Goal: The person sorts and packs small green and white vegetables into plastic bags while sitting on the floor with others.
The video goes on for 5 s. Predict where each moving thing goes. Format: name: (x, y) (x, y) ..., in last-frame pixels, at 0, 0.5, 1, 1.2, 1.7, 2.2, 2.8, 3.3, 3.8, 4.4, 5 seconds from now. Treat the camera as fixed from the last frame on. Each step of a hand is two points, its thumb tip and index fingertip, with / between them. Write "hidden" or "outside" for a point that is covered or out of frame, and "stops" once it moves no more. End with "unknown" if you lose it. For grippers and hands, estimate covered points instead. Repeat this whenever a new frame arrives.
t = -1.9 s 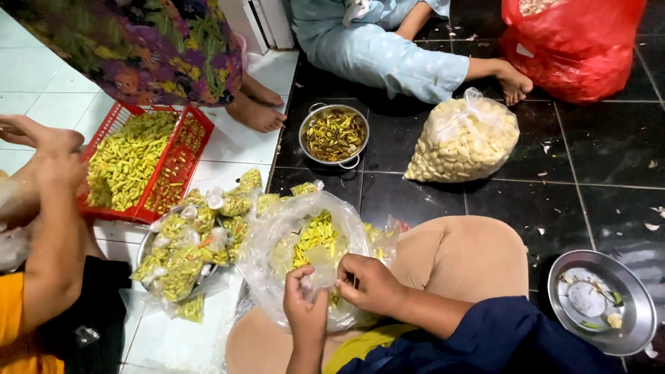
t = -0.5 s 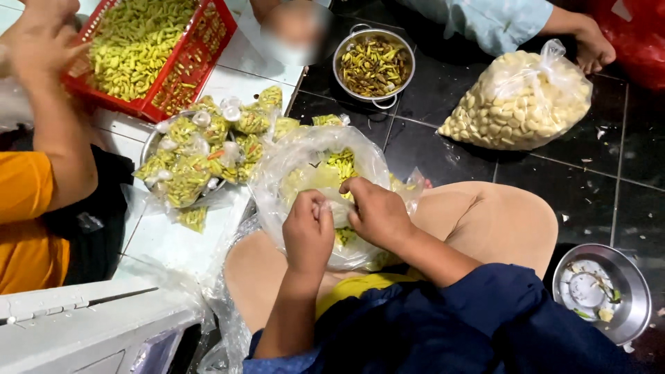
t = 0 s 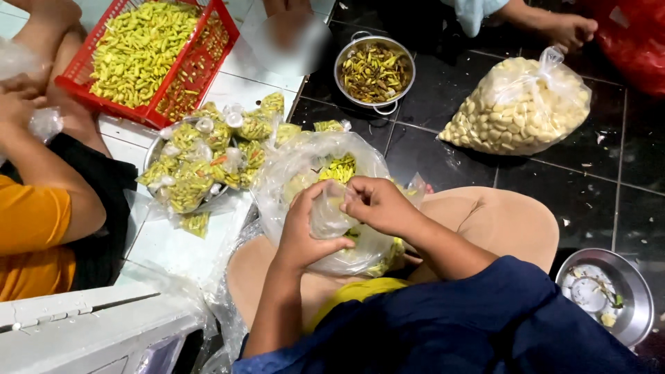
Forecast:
small clear plastic bag: (329, 211) (326, 204) (313, 196) (279, 195) (295, 196) (316, 187) (325, 191) (322, 192) (298, 195) (323, 204) (328, 201)
handful of green chilies: hidden hidden hidden hidden hidden (345, 158) (331, 165) hidden hidden hidden hidden
handful of green chilies: hidden hidden hidden hidden hidden hidden hidden hidden hidden (355, 193) (353, 179)
left hand: (357, 249)/(329, 184) (341, 220)/(319, 177) (330, 209)/(306, 173) (310, 197)/(264, 173) (321, 199)/(284, 182) (330, 197)/(306, 177) (339, 199)/(320, 181) (342, 198)/(313, 180) (322, 197)/(284, 184) (331, 212)/(306, 191) (318, 195)/(317, 196)
right hand: (347, 205)/(351, 207) (336, 217)/(338, 217) (346, 198)/(337, 180) (335, 194)/(329, 187) (331, 227)/(323, 211) (336, 147)/(337, 135) (329, 157)/(325, 139) (333, 155)/(324, 156) (341, 238)/(337, 215) (349, 185)/(344, 178) (357, 150)/(352, 154)

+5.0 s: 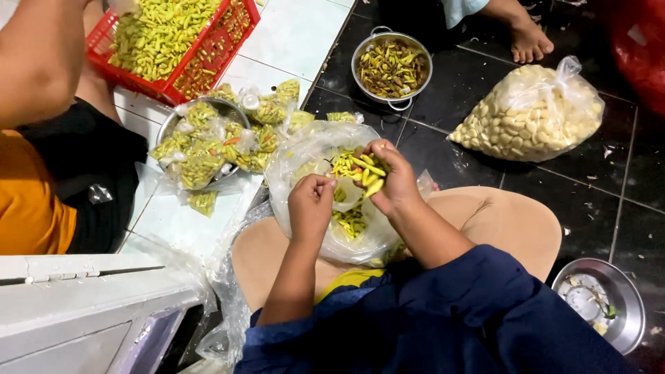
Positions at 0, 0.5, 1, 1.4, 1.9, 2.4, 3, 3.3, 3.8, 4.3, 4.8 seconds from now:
small clear plastic bag: (344, 193) (344, 186) (336, 181) (358, 194) (377, 215) (345, 235) (354, 230) (380, 221) (363, 230) (372, 228) (371, 232)
handful of green chilies: (371, 173) (357, 159) hidden hidden hidden hidden hidden hidden hidden hidden hidden
left hand: (335, 187)/(333, 187) (331, 174)/(334, 177) (317, 177)/(319, 174) (360, 228)/(332, 168) (377, 252)/(376, 231) (341, 224)/(348, 227) (321, 224)/(321, 219) (345, 209)/(355, 220) (348, 207)/(354, 200) (362, 220)/(363, 214) (370, 235)/(369, 235)
right hand: (377, 144)/(372, 148) (345, 156)/(347, 155) (372, 180)/(361, 160) (353, 201)/(350, 188) (383, 172)/(376, 174) (391, 216)/(354, 198) (401, 237)/(394, 251) (365, 240)/(362, 255) (354, 240)/(354, 215) (380, 217)/(384, 214) (377, 224)/(377, 223)

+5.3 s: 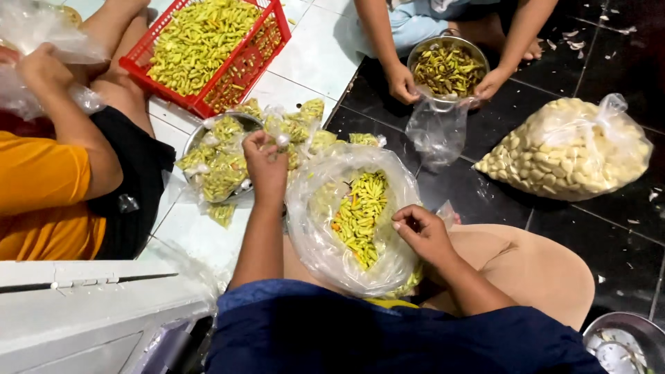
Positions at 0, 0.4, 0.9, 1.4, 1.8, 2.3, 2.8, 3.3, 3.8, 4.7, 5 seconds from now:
small clear plastic bag: (276, 149) (258, 121) stops
small clear plastic bag: hidden hidden hidden (226, 256) (300, 249) (364, 192) (327, 184) (353, 213) (359, 226) (359, 239) (348, 254)
left hand: (284, 157)/(263, 133) (229, 242)/(225, 234) (225, 240)/(224, 243) (173, 216)/(186, 216) (246, 198)/(262, 197) (289, 177)/(301, 158) (330, 228)/(326, 237) (369, 251)/(326, 217) (346, 237)/(337, 226) (333, 240)/(334, 260) (321, 236)/(327, 253)
right hand: (394, 227)/(394, 220) (366, 248)/(366, 243) (366, 260)/(366, 254) (370, 256)/(363, 251) (370, 261)/(354, 239) (379, 216)/(382, 218) (363, 247)/(368, 209) (377, 239)/(375, 234) (377, 243)/(373, 236) (382, 249)/(369, 246) (365, 259)/(365, 246)

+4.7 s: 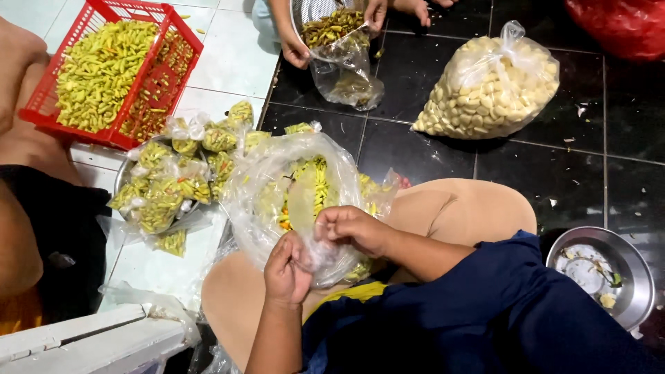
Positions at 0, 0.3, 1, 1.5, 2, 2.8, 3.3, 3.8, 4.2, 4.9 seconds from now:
small clear plastic bag: (310, 231) (300, 247) (306, 236) (306, 213) (310, 215) (253, 194) (263, 191) (261, 192) (253, 194) (255, 191)
left hand: (285, 237)/(292, 257) (274, 237)/(285, 252) (325, 248)/(291, 223) (299, 238)/(302, 236) (305, 237)/(300, 225) (281, 184)/(236, 169) (297, 188)/(259, 170) (296, 189)/(258, 170) (286, 188)/(251, 173) (290, 189)/(255, 172)
right hand: (333, 234)/(321, 235) (312, 247)/(310, 235) (321, 232)/(332, 231) (320, 234)/(331, 230) (328, 225)/(335, 221) (316, 183)/(312, 191) (314, 242)/(301, 212) (324, 248)/(318, 235) (334, 256)/(320, 246) (331, 244)/(321, 240)

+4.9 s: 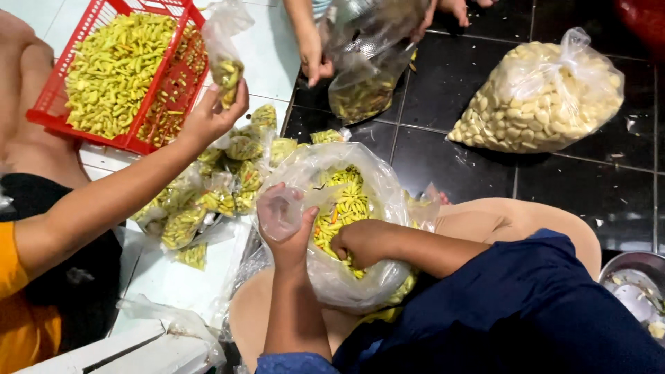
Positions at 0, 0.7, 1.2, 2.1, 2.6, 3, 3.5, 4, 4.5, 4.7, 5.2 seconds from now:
small clear plastic bag: (283, 211) (287, 208) (298, 210) (307, 213) (293, 218) (284, 220) (311, 213) (313, 208) stops
handful of green chilies: hidden (338, 215) (348, 204) hidden hidden hidden hidden hidden hidden hidden hidden
clear bag of browned chilies: (364, 88) (364, 88) (364, 88) (364, 88) (364, 88) (364, 88) (364, 88) (412, 94) (404, 96) (408, 96) (407, 89)
left hand: (322, 209)/(282, 189) (319, 208)/(283, 187) (328, 209)/(294, 189) (332, 213)/(301, 190) (331, 215)/(295, 197) (322, 212)/(281, 198) (339, 213)/(306, 190) (344, 215)/(312, 190) stops
right hand: (359, 264)/(348, 258) (339, 213)/(330, 202) (348, 189)/(340, 185) (345, 227)/(341, 224) (346, 244)/(344, 229) (344, 236)/(340, 227) (364, 137)/(363, 150) (434, 118)/(434, 119) (417, 119)/(433, 98) (419, 114)/(432, 96) (443, 89)/(438, 81)

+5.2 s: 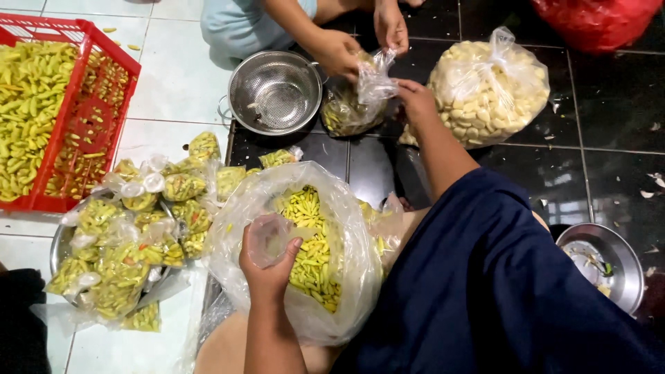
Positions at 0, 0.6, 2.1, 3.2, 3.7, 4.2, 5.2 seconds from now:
small clear plastic bag: (271, 239) (269, 237) (218, 254) (270, 228) (294, 234) (292, 227) (293, 248)
handful of green chilies: hidden hidden hidden (325, 215) (297, 224) (293, 232) hidden
left hand: (299, 241)/(267, 222) (302, 238)/(272, 220) (253, 229)/(207, 229) (318, 225)/(285, 204) (318, 234)/(301, 214) (310, 229)/(293, 211) (303, 243)/(286, 227)
right hand: (387, 95)/(380, 86) (402, 78)/(395, 63) (306, 188)/(307, 203) (329, 227)/(319, 211) (308, 232)/(295, 213) (304, 235)/(301, 231) (302, 229)/(302, 227)

